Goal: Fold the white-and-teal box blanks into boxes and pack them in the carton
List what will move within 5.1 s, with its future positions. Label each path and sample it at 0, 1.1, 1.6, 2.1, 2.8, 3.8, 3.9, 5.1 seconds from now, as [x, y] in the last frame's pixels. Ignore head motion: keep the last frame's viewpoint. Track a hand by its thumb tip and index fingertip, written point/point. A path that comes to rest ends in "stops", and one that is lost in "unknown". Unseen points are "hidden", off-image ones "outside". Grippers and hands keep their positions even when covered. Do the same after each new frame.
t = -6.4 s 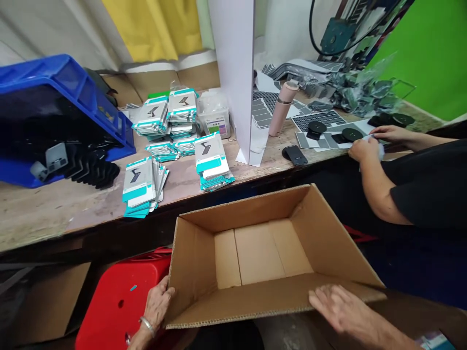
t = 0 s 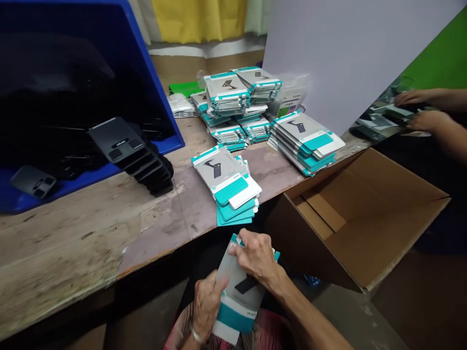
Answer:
white-and-teal product box: [244, 287] [231, 295] [229, 298] [234, 305] [227, 289] [223, 301] [223, 301] [213, 310]
right hand: [239, 247]/[242, 250] [254, 248]/[246, 245] [254, 262]/[246, 251] [245, 278]/[248, 259] [243, 261]/[240, 249] [235, 272]/[233, 279] [234, 271]/[233, 277] [240, 302]/[238, 269]

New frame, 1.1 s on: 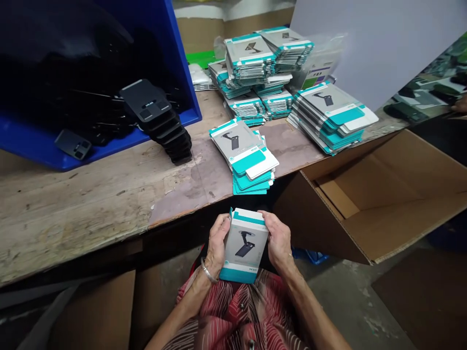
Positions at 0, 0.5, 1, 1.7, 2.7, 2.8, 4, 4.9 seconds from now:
white-and-teal product box: [244, 246] [243, 247] [247, 254] [240, 242] [238, 249] [238, 249] [230, 251] [253, 251]
left hand: [231, 217]/[235, 224] [228, 219]/[229, 231] [232, 232]/[233, 229] [229, 210]/[236, 209] [238, 228]/[241, 234] [236, 227]/[239, 233] [224, 248]/[223, 235] [248, 246]/[244, 229]
right hand: [267, 211]/[259, 210] [268, 221]/[259, 214] [258, 234]/[260, 222] [256, 222]/[253, 214] [249, 228]/[246, 235] [248, 228]/[247, 234] [254, 248]/[252, 225] [257, 241]/[260, 251]

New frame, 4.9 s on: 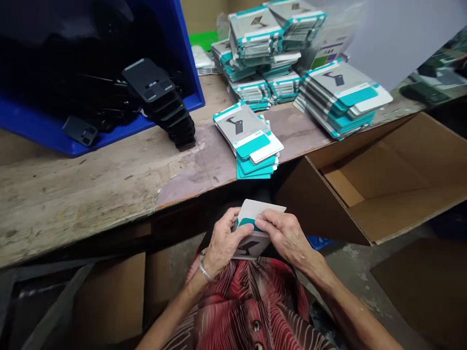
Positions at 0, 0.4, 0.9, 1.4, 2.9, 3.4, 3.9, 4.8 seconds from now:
white-and-teal product box: [254, 231] [241, 233] [241, 233] [242, 231] hidden hidden [233, 244] [254, 235]
black folding phone stand: [148, 81] [148, 81] [148, 81] [148, 81] [148, 81] [131, 83] [267, 169] hidden
left hand: [249, 227]/[246, 212] [244, 246]/[246, 232] [239, 238]/[239, 230] [238, 238]/[238, 230] unknown
right hand: [258, 222]/[261, 232] [245, 230]/[251, 233] [249, 237]/[242, 231] [249, 239]/[243, 230] unknown

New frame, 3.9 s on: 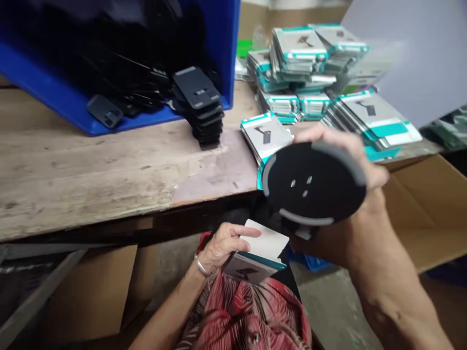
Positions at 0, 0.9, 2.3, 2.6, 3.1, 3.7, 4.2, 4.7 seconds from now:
white-and-teal product box: [254, 257] [273, 251] [268, 248] [273, 253] [267, 255] [268, 259] [275, 265] [269, 261]
black folding phone stand: [312, 187] hidden hidden hidden hidden hidden hidden [259, 264]
left hand: [253, 250]/[258, 235] [282, 256]/[284, 232] [272, 248]/[270, 245] [267, 251]/[269, 247] [260, 241]/[258, 247] [265, 244]/[267, 249] [269, 252]/[280, 262] [254, 249]/[257, 249]
right hand: [304, 167]/[285, 147] [273, 281]/[273, 268] [268, 230]/[263, 240] [259, 242]/[262, 246] [275, 248]/[275, 254] [267, 247]/[277, 253] [279, 267]/[281, 262] [268, 258]/[277, 269]

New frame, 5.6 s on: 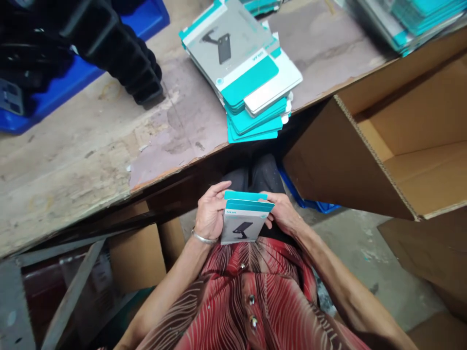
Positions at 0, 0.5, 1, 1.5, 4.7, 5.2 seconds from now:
white-and-teal product box: [244, 218] [242, 211] [240, 212] [237, 214] [259, 65] [266, 64]
white-and-teal product box: [238, 57] [238, 57] [238, 57] [238, 57] hidden [206, 81]
small stack of white-and-teal box blanks: [244, 79] [244, 79] [244, 79] [244, 79] hidden [197, 99]
left hand: [232, 200]/[232, 184] [234, 197]/[229, 186] [231, 195]/[230, 184] [228, 194]/[226, 195] unknown
right hand: [258, 196]/[260, 207] [254, 196]/[252, 187] [245, 205]/[246, 188] [250, 188]/[253, 181] [238, 30]/[256, 41] [190, 51]/[211, 49]

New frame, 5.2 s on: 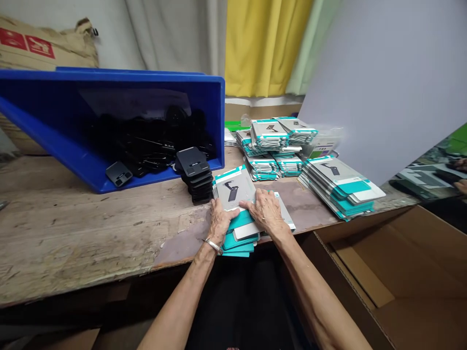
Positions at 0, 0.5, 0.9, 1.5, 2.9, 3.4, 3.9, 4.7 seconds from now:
white-and-teal product box: [239, 199] [243, 317] [247, 340] [256, 333] [251, 316] [251, 323] [254, 340] [248, 331]
right hand: [244, 199]/[252, 198] [263, 327]/[264, 340] [263, 299]/[266, 279] [264, 287]/[279, 278] [265, 309]/[260, 308] [279, 283]/[266, 278] [280, 298]/[277, 284] [267, 296]/[265, 280]

